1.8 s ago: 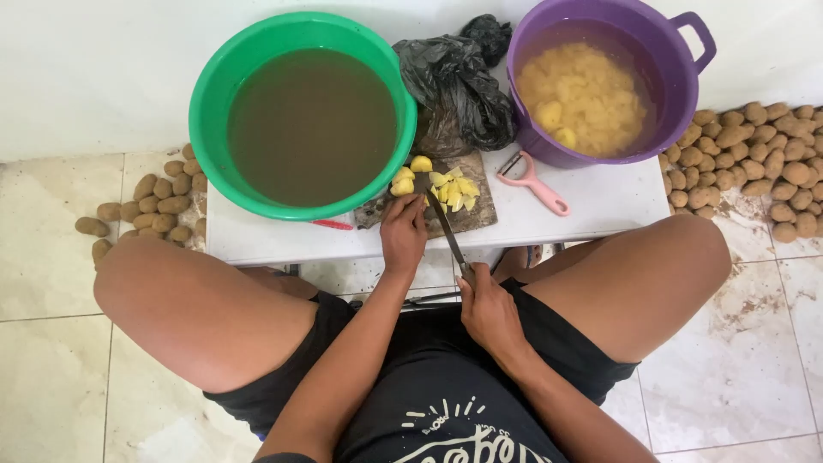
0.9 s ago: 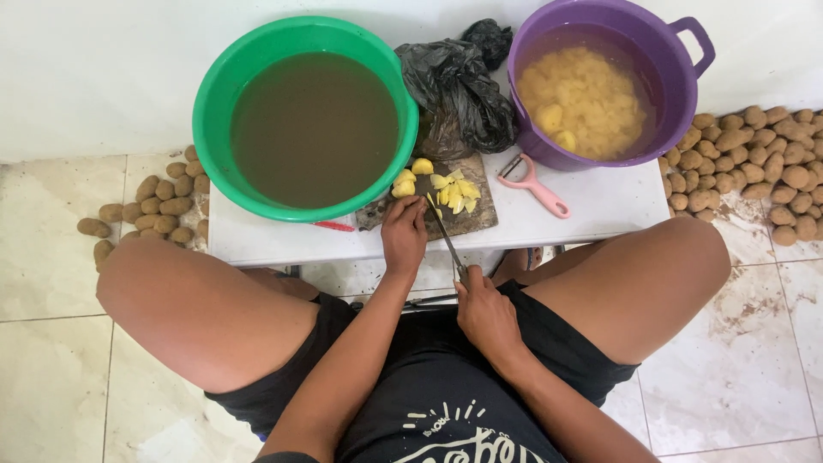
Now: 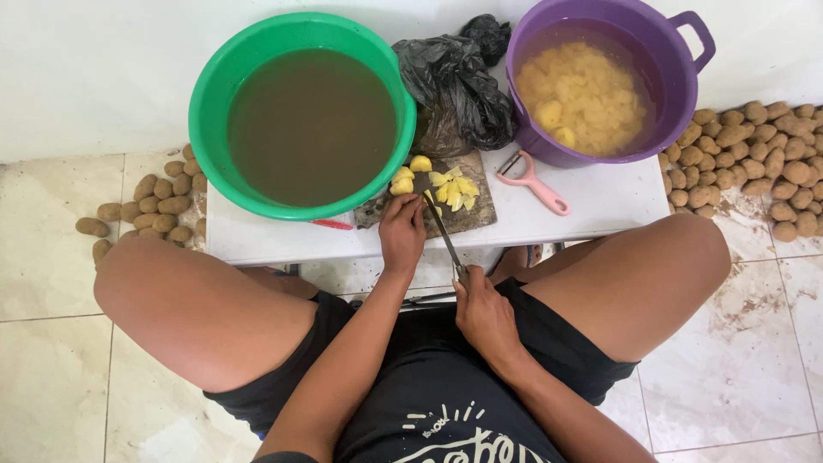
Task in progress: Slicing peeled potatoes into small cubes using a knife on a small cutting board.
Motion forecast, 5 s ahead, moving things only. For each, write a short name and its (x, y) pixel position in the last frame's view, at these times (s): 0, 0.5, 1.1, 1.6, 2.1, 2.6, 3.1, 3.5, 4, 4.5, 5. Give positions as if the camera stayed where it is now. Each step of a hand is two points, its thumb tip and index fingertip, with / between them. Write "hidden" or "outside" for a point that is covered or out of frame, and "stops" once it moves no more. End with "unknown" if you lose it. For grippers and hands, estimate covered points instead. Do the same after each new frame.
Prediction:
kitchen knife: (449, 243) (453, 241) (448, 242) (446, 243) (449, 241) (447, 241) (446, 240) (457, 243) (478, 240) (488, 241) (487, 249)
left hand: (420, 202)/(421, 194) (420, 203)/(421, 194) (418, 204)/(421, 196) (420, 203)/(422, 196) (420, 204)/(422, 196) (420, 202)/(422, 195) (419, 203)/(421, 196) (421, 201)/(423, 197) (438, 201)/(435, 202) (467, 204)/(444, 194) (423, 205)/(419, 202)
right hand: (457, 282)/(468, 272) (463, 280)/(473, 273) (456, 280)/(466, 271) (456, 281)/(466, 273) (458, 281)/(467, 273) (457, 280)/(466, 270) (455, 275)/(464, 266) (465, 280)/(474, 270) (484, 268)/(495, 247) (508, 277)/(511, 254) (506, 288)/(510, 264)

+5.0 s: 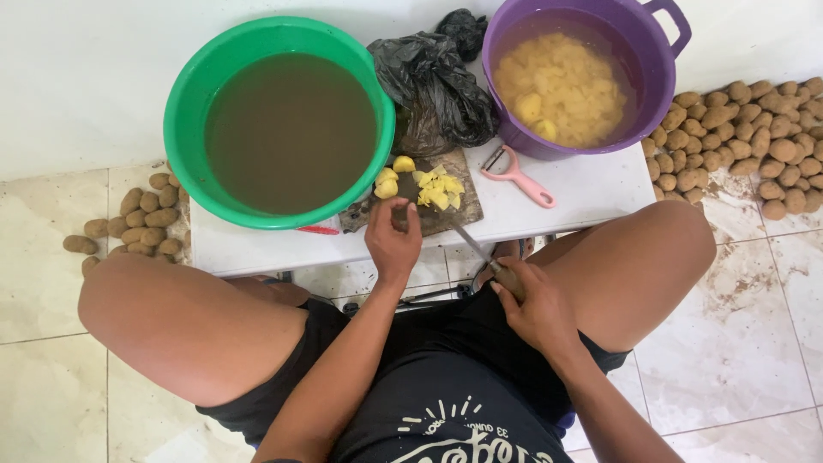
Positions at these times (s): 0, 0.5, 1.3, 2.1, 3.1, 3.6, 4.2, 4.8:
kitchen knife: (477, 247) (450, 245) (447, 243) (449, 244) (448, 239) stops
peeled potato wedge: (386, 189) (386, 189) (387, 198) (400, 210) (410, 203) (418, 207) (415, 204) (411, 204)
left hand: (410, 206)/(406, 203) (388, 208)/(375, 195) (397, 202)/(380, 192) (405, 210)/(399, 209) (411, 204)/(409, 200) (410, 202)/(411, 202) (414, 210)/(415, 202) (415, 210)/(411, 198)
right hand: (497, 286)/(500, 261) (470, 282)/(473, 259) (465, 271)/(469, 248) (468, 282)/(474, 261) (457, 273)/(468, 255) stops

